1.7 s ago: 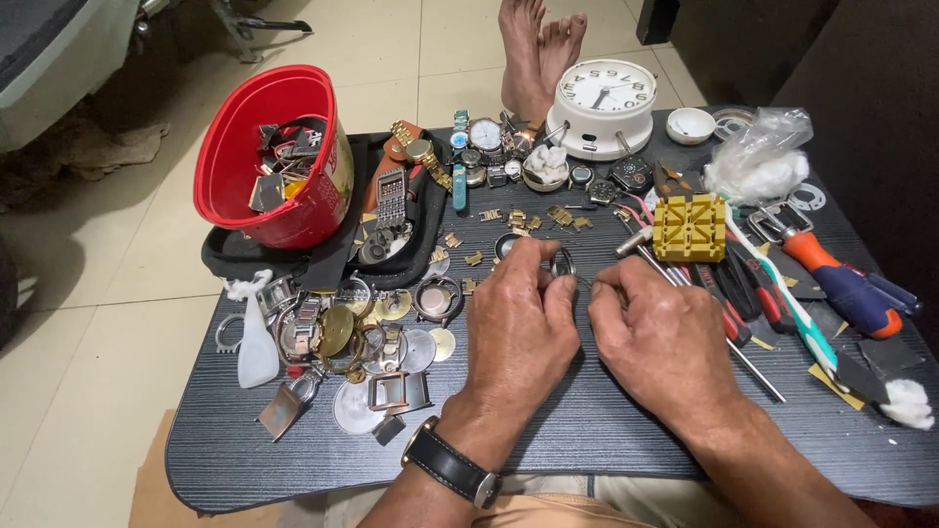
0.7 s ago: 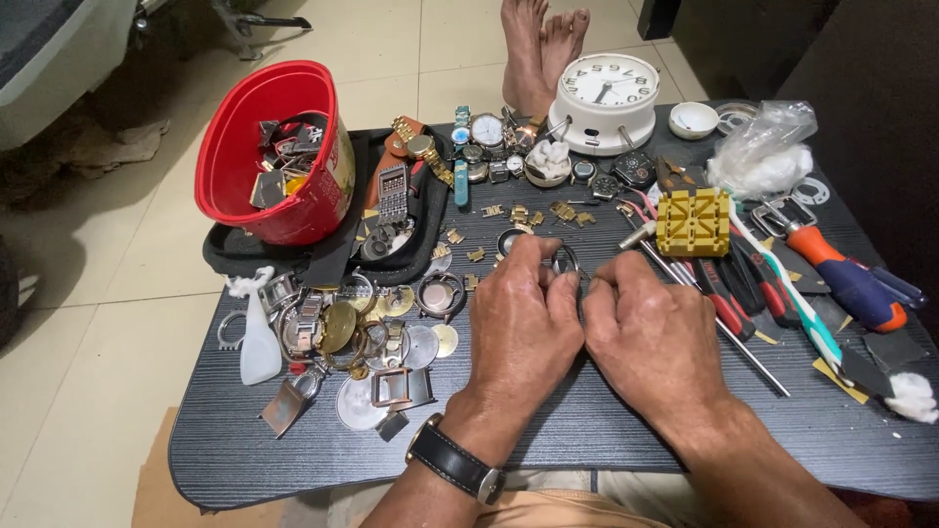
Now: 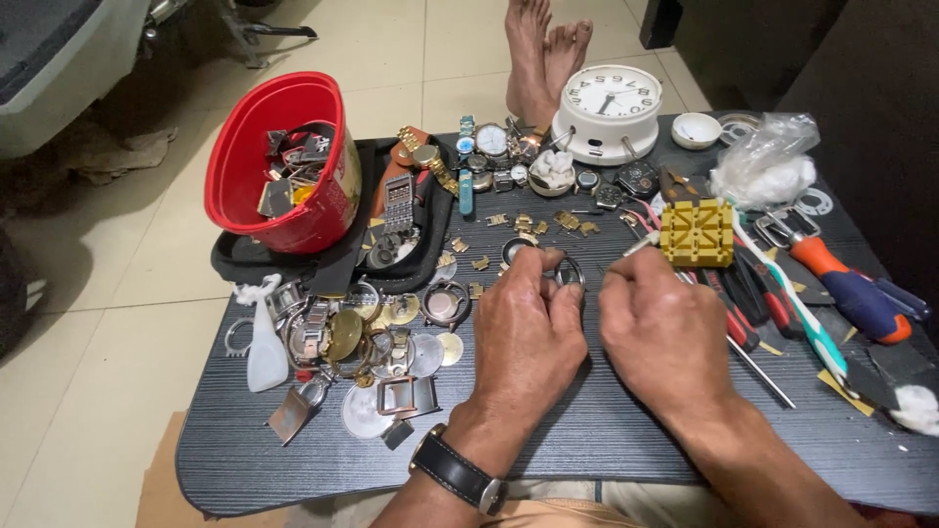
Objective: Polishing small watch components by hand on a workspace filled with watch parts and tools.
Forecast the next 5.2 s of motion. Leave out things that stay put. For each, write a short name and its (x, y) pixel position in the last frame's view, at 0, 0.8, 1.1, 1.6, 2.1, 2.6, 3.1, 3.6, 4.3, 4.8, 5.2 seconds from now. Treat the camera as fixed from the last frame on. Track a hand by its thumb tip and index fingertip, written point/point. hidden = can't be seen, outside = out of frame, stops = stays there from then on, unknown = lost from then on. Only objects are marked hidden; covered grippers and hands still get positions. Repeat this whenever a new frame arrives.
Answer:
left hand: (570, 293)/(560, 259) (552, 288)/(562, 259) (556, 289)/(563, 277) (555, 283)/(559, 282) stops
right hand: (613, 280)/(608, 279) (595, 300)/(579, 279) (605, 280)/(594, 275) (614, 274)/(604, 283) (619, 274)/(611, 283) (614, 279)/(607, 287) (619, 278)/(616, 286) (633, 276)/(622, 284) (613, 280)/(608, 286) (601, 284)/(599, 292) (612, 282)/(610, 288)

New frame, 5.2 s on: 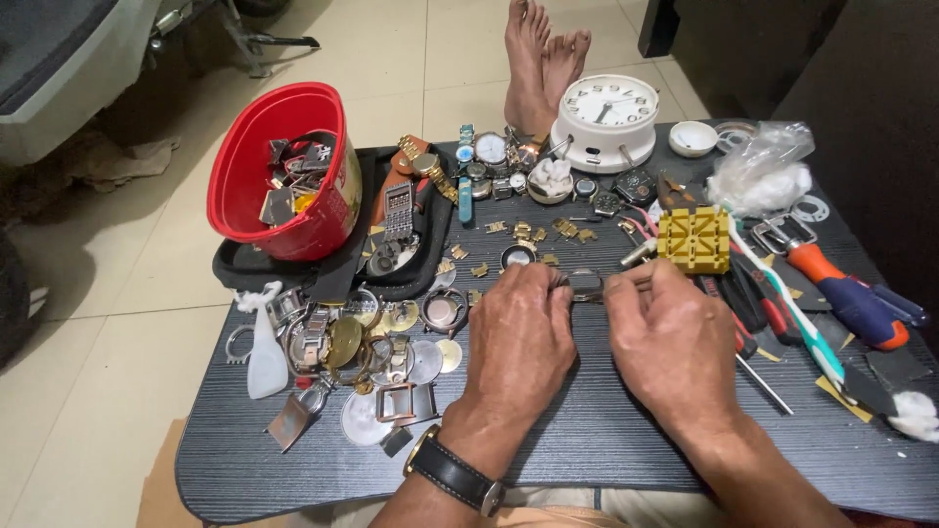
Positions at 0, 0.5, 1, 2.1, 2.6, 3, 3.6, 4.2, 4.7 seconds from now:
left hand: (559, 289)/(560, 293) (566, 280)/(565, 288) (575, 281)/(582, 283) (564, 300)/(586, 279) (566, 285)/(567, 270) (552, 292)/(567, 274) (563, 284)/(569, 284) stops
right hand: (616, 289)/(614, 295) (622, 290)/(616, 295) (635, 288)/(625, 294) (620, 289)/(611, 298) (619, 283)/(608, 296) (623, 278)/(611, 292) (618, 282)/(608, 292) (613, 282)/(603, 293) (606, 285)/(602, 292)

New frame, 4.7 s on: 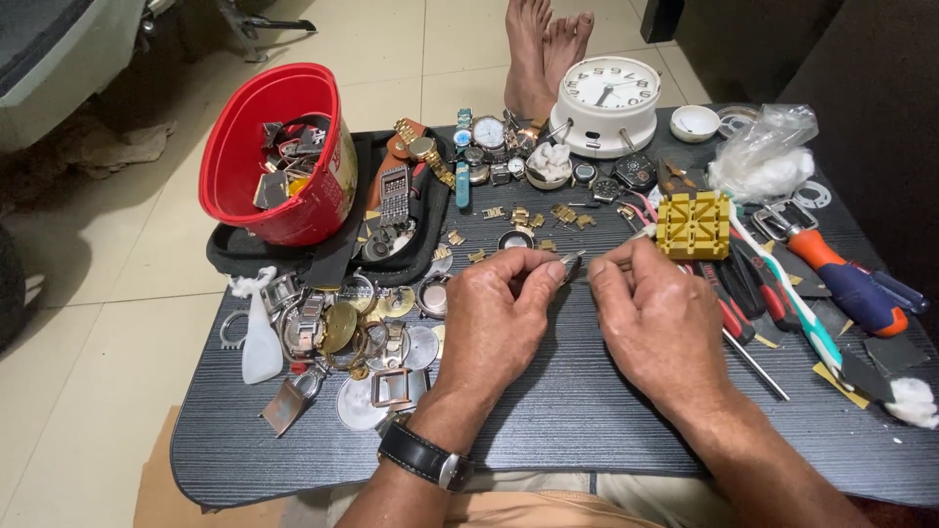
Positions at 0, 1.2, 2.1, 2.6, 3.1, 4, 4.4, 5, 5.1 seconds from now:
silver watch case ring: (569, 267) (570, 271) (569, 269) (573, 271) (570, 267) (561, 281) (564, 274) (550, 263) (553, 263)
left hand: (557, 269)/(560, 272) (552, 271)/(561, 271) (551, 272)/(559, 270) (552, 270)/(563, 270) (552, 269)/(562, 266) (554, 264)/(551, 253) (563, 289)/(574, 247) (547, 274)/(550, 243) (548, 273)/(552, 243)
right hand: (600, 268)/(596, 275) (610, 263)/(605, 279) (610, 266)/(606, 275) (597, 268)/(603, 290) (598, 273)/(594, 286) (598, 267)/(595, 281) (593, 271)/(590, 287) (592, 288)/(584, 292) (592, 292)/(584, 294)

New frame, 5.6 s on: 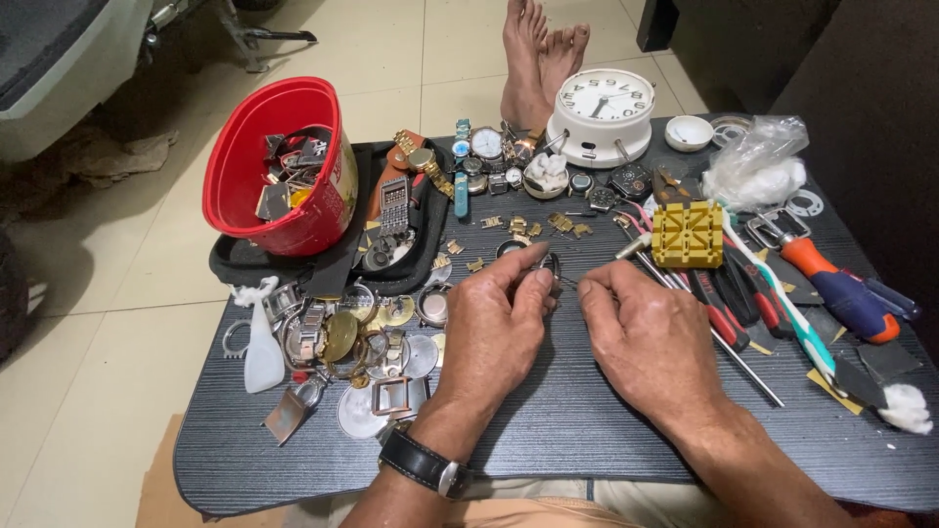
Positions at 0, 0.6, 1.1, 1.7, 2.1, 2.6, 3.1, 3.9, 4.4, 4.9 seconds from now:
right hand: (593, 291)/(584, 294) (597, 292)/(591, 298) (600, 292)/(596, 296) (600, 294)/(595, 296) (603, 297)/(597, 300) (604, 296)/(596, 297) (602, 290)/(593, 298) (604, 293)/(593, 302) (604, 294)/(593, 300) (617, 271)/(598, 254)

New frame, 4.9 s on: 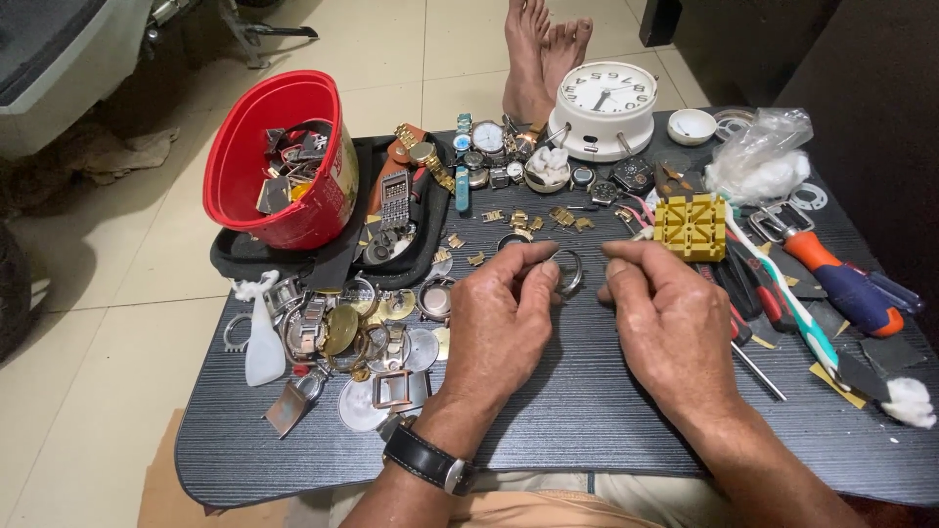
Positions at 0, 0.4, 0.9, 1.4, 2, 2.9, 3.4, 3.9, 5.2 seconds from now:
silver watch case ring: (565, 271) (568, 266) (553, 276) (557, 282) (511, 275) (448, 266) (489, 268) stops
round brass watch cover: (340, 329) (340, 329) (340, 329) (340, 329) (340, 329) (340, 329) (340, 329) (339, 325) (546, 283)
left hand: (547, 269)/(555, 248) (556, 274)/(555, 248) (545, 271)/(550, 252) (545, 278)/(551, 258) (488, 257)/(486, 222) (449, 309)/(432, 317) (443, 289)/(434, 292) (357, 336)/(337, 326) (529, 286)/(538, 269)
right hand: (620, 268)/(600, 251) (591, 278)/(592, 264) (562, 296)/(562, 291) (611, 296)/(601, 288) (609, 289)/(598, 271) (600, 294)/(592, 275) (606, 290)/(594, 272) (602, 292)/(594, 274) (586, 310)/(581, 301)

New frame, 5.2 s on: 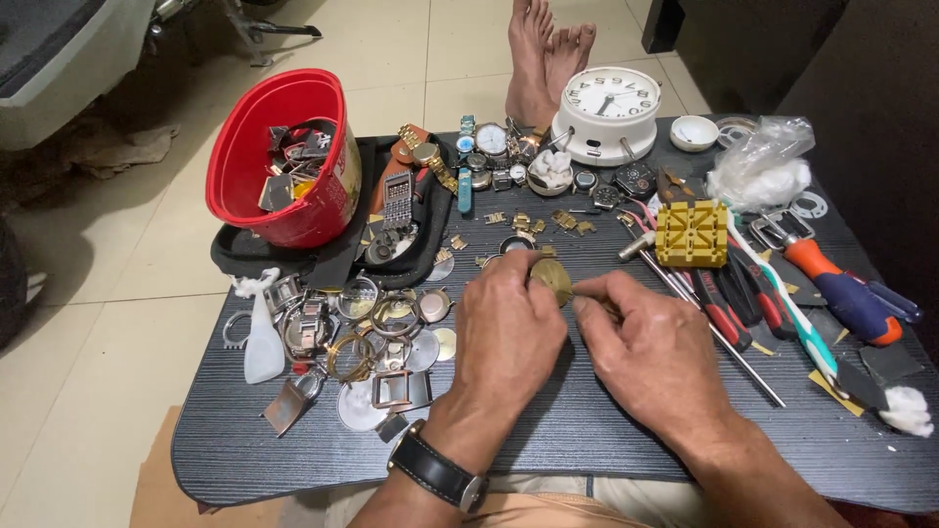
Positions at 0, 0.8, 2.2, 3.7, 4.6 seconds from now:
left hand: (532, 285)/(541, 269) (543, 269)/(545, 255) stops

